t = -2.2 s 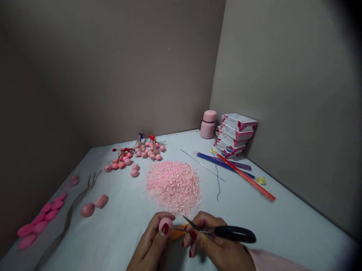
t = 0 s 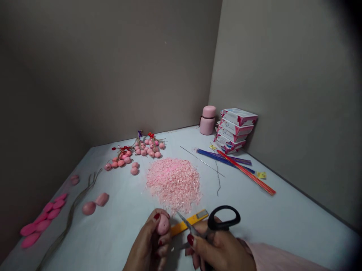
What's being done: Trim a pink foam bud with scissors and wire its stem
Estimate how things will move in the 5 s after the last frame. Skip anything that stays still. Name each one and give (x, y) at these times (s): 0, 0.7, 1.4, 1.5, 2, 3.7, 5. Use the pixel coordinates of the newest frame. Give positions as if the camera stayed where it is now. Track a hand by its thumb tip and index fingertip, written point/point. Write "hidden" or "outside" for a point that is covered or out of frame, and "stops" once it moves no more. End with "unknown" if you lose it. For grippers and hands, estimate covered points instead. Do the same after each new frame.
pink foam bud: (163, 224) (165, 224) (167, 220) (166, 222) (166, 227) (170, 228) (164, 231)
black-handled scissors: (203, 236) (199, 238) (195, 239) (195, 241) (197, 245) (196, 235) (199, 232)
left hand: (162, 209)/(164, 227) (163, 211)/(169, 221) (167, 215)/(173, 216) (169, 217)/(174, 223) (166, 215)/(174, 217) (172, 217)/(166, 237) (166, 216)/(175, 219)

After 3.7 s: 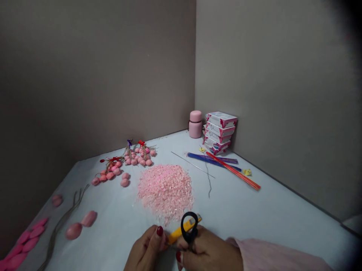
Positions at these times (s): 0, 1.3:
pink foam bud: (163, 239) (156, 244)
left hand: (163, 227)/(160, 251) (158, 227)/(167, 228)
right hand: (184, 261)/outside (176, 248)/(176, 262)

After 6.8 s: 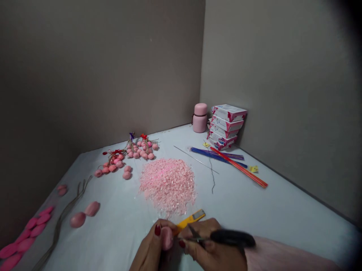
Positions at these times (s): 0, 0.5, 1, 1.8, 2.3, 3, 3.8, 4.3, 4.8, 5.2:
pink foam bud: (166, 238) (167, 239) (168, 235) (165, 234) (166, 236) hidden (166, 233) (167, 228) (167, 238) (166, 231)
black-handled scissors: (208, 239) (210, 255) (208, 235) (198, 259) (214, 245) (212, 239) (206, 228) (205, 226) (206, 241) (204, 226)
left hand: (162, 222)/(171, 234) (164, 223)/(169, 249) (165, 224)/(167, 246) (161, 220)/(165, 245) (163, 222)/(170, 232) unknown
right hand: (180, 237)/(184, 256) (180, 243)/(188, 265) (180, 234)/(185, 254) (180, 248)/(186, 259) (186, 240)/(185, 257) (182, 235)/(187, 254) (178, 229)/(182, 248) (178, 228)/(181, 240) (179, 241)/(186, 265) (179, 228)/(187, 244)

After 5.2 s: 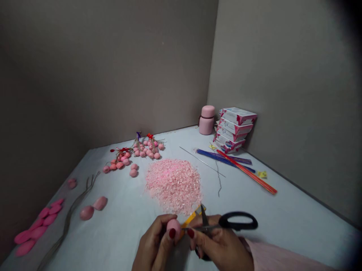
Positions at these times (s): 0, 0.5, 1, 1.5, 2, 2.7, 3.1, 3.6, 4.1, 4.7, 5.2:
pink foam bud: (174, 229) (175, 226) (177, 224) (174, 230) (171, 240) (175, 222) (174, 228) (170, 227) (167, 237) (162, 238) (158, 235)
black-handled scissors: (212, 227) (211, 225) (212, 223) (212, 229) (206, 231) (210, 220) (209, 224) (213, 242) (214, 224) (208, 227) (206, 226)
left hand: (175, 225)/(179, 225) (176, 227)/(178, 219) (177, 232)/(175, 213) (169, 223)/(177, 218) (167, 218)/(179, 235) (171, 227)/(171, 208) (172, 221)/(180, 222) (167, 218)/(176, 221) (165, 217)/(173, 235) (176, 226)/(168, 241) (172, 222)/(174, 220)
right hand: (186, 227)/(193, 244) (187, 223)/(190, 237) (188, 223)/(189, 235) (186, 231)/(191, 246) (183, 237)/(187, 250) (187, 220)/(188, 232) (185, 225)/(187, 236) (186, 234)/(192, 259) (192, 221)/(189, 230) (184, 228)/(186, 235) (183, 234)/(186, 240)

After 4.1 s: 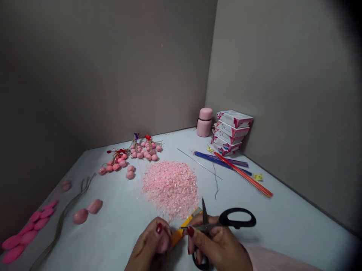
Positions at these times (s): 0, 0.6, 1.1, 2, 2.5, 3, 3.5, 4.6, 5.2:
pink foam bud: (163, 241) (157, 242) (154, 239) (152, 228) (161, 249) (165, 254) (169, 230) (176, 215) (210, 174)
black-handled scissors: (210, 227) (204, 229) (203, 229) (204, 234) (207, 245) (209, 258) (205, 225) (215, 220) (249, 194)
yellow utility knife: (184, 226) (184, 226) (184, 226) (184, 226) (184, 226) (184, 226) (184, 226) (184, 226) (196, 242)
left hand: (161, 220)/(169, 238) (172, 229)/(164, 244) (168, 225)/(170, 222) (147, 209)/(160, 216) (158, 215)/(167, 226) (159, 221)/(171, 229) (163, 227)/(166, 216) (158, 222)/(162, 214) (178, 228)/(178, 232)
right hand: (188, 224)/(185, 233) (180, 231)/(182, 238) (179, 237)/(182, 243) (180, 241)/(180, 253) unknown

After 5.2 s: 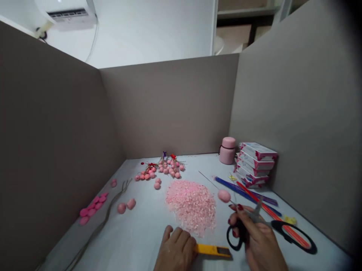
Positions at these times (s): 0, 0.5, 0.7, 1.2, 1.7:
pink foam bud: (224, 196) (262, 193) (244, 203) (226, 212) (220, 217)
black-handled scissors: (258, 221) (306, 225) (283, 225) (260, 230) (253, 236)
yellow utility knife: (208, 250) (261, 245) (253, 240) (236, 237) (236, 237)
left hand: (194, 241)/(193, 246) (243, 234)/(241, 240) (241, 239)/(240, 241) outside/(223, 269) outside/(210, 270)
right hand: (235, 207)/(233, 212) (278, 206)/(273, 216) (259, 211)/(254, 222) (239, 217)/(241, 236) (232, 222)/(234, 235)

